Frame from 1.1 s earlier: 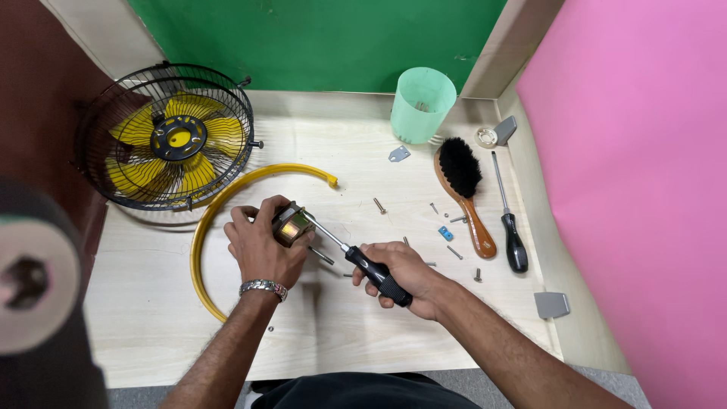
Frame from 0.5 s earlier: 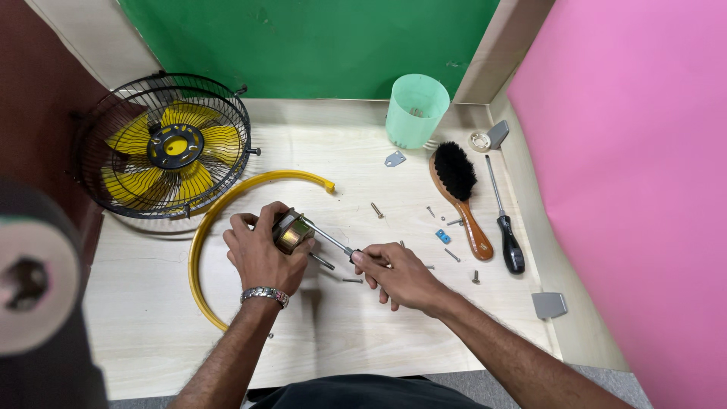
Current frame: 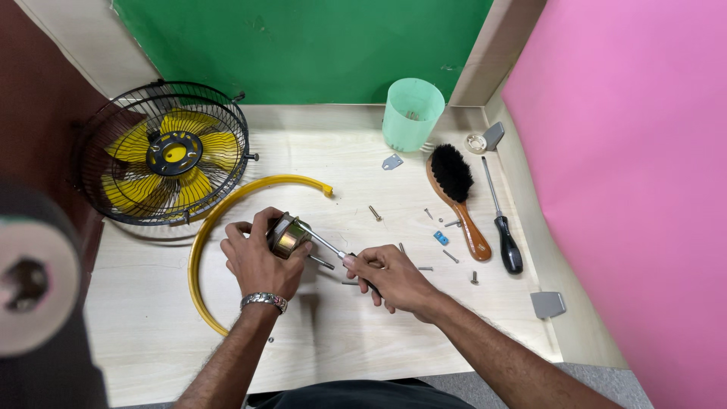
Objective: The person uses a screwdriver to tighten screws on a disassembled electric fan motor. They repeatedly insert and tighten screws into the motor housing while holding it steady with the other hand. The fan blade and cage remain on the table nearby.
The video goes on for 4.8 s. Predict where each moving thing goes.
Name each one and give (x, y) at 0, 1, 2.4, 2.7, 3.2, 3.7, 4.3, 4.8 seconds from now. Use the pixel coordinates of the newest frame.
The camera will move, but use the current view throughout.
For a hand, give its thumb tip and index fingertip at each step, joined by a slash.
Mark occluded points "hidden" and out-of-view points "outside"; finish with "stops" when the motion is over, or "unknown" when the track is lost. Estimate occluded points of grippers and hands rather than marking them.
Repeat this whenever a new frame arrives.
left hand: (311, 250)/(283, 218) (310, 248)/(277, 220) (290, 225)/(282, 221) (279, 218)/(282, 219) stops
right hand: (346, 261)/(356, 283) (351, 243)/(344, 276) (345, 281)/(355, 293) (341, 285)/(355, 296) (342, 284)/(355, 297) (354, 279)/(365, 280) (356, 277)/(364, 279) (356, 261)/(352, 280)

